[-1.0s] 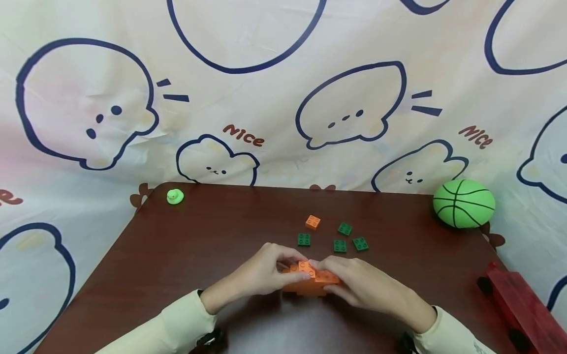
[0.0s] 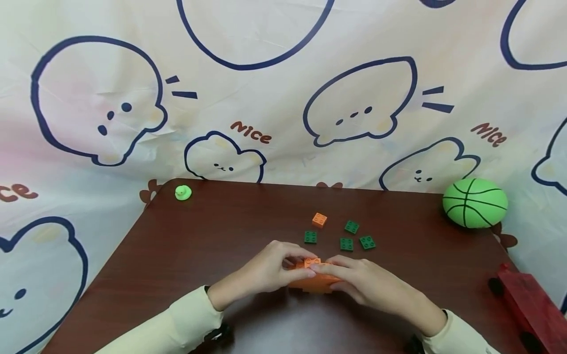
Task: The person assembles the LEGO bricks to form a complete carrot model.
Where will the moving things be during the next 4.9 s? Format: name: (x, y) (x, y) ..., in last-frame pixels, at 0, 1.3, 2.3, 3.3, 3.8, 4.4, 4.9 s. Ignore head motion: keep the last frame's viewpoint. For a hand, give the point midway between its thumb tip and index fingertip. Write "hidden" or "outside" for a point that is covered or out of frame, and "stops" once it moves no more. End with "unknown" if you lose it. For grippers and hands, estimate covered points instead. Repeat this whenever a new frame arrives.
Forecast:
small orange LEGO brick: (319, 219) (320, 221) (329, 221) (330, 265) stops
right hand: (317, 281) (314, 224) (319, 225) (319, 273) (320, 274) (326, 277) (327, 280)

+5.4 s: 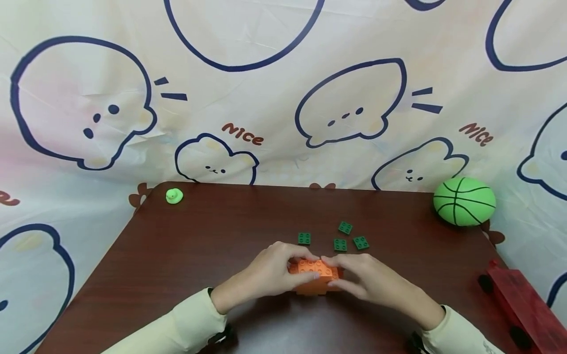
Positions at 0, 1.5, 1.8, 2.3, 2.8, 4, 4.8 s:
green square LEGO brick: (361, 242) (361, 242) (361, 242) (361, 242) (360, 244) (331, 265) (330, 269)
left hand: (314, 270) (304, 278) (302, 279) (302, 278) (302, 278) (302, 277) (298, 263)
right hand: (319, 275) (318, 281) (319, 281) (344, 244) (352, 247) (324, 276) (316, 278)

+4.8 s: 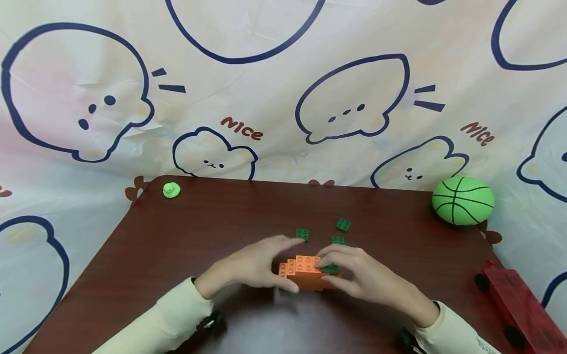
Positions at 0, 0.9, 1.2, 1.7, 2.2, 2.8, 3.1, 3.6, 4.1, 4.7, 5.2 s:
green square LEGO brick: (276, 265) (265, 254) (268, 247) (285, 248) (297, 259) stops
green square LEGO brick: (338, 240) (338, 240) (338, 240) (338, 240) (338, 240) (338, 240) (338, 240) (338, 244) (337, 247) (335, 236) (320, 252)
left hand: (297, 260) (264, 256) (269, 245) (286, 249) (297, 262) (298, 265) stops
right hand: (315, 276) (316, 275) (315, 275) (315, 275) (316, 275) (316, 274) (316, 266) (322, 254) (331, 250) (330, 242) (316, 261)

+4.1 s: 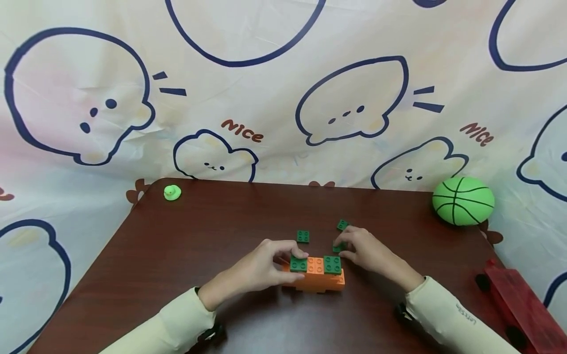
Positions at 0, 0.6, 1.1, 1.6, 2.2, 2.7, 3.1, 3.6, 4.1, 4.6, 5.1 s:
green square LEGO brick: (338, 248) (336, 236) (321, 253) (314, 262) (316, 262) (315, 263) (315, 263) (315, 264) (316, 262) (315, 262) (317, 267)
green square LEGO brick: (342, 225) (342, 225) (342, 225) (342, 225) (342, 225) (342, 225) (342, 225) (342, 225) (342, 225) (343, 228) (346, 243)
left hand: (300, 269) (300, 269) (299, 269) (299, 269) (300, 271) (301, 272) (301, 271) (301, 273) (306, 266) (306, 265) (313, 271)
right hand: (332, 252) (331, 243) (317, 262) (313, 271) (312, 273) (314, 277) (318, 276) (317, 278) (332, 236) (334, 233) (338, 248)

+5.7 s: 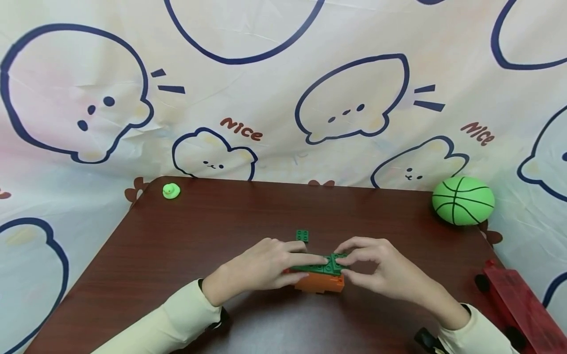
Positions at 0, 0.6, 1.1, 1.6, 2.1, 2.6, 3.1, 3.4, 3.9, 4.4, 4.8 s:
green square LEGO brick: (302, 236) (302, 236) (302, 236) (302, 236) (302, 236) (300, 241) (293, 234) (285, 231) (286, 254) (288, 263) (293, 273)
left hand: (312, 270) (312, 270) (307, 259) (303, 242) (295, 232) (299, 239) (294, 237) (287, 235) (290, 259) (294, 265) (290, 274)
right hand: (334, 271) (335, 276) (328, 274) (308, 273) (307, 272) (308, 272) (307, 272) (308, 272) (308, 272) (308, 272) (303, 277)

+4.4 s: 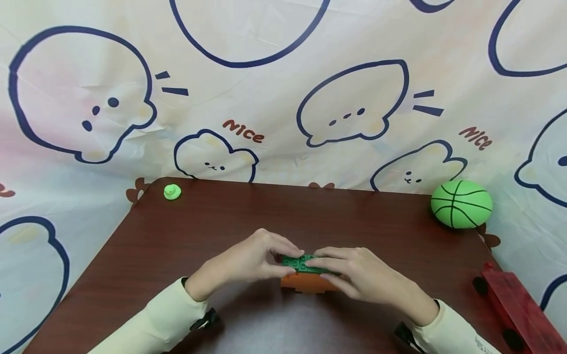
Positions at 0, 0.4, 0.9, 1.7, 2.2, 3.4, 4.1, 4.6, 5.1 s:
orange LEGO carrot body: (310, 280) (315, 283) (317, 272) (313, 274) (314, 273) (320, 274) (319, 273) (321, 274) (314, 273)
green square LEGO brick: hidden hidden hidden (339, 266) (338, 262) (346, 257) (343, 261) (349, 260) (346, 265)
green square LEGO brick: (291, 262) (296, 272) (303, 251) (294, 255) (293, 254) hidden hidden hidden (295, 249)
left hand: (295, 266) (291, 274) (296, 259) (302, 265) (305, 262) (313, 265) (315, 263) (316, 265) (303, 263)
right hand: (309, 272) (304, 278) (306, 262) (308, 265) (309, 263) (321, 266) (331, 276) (324, 267) (314, 267)

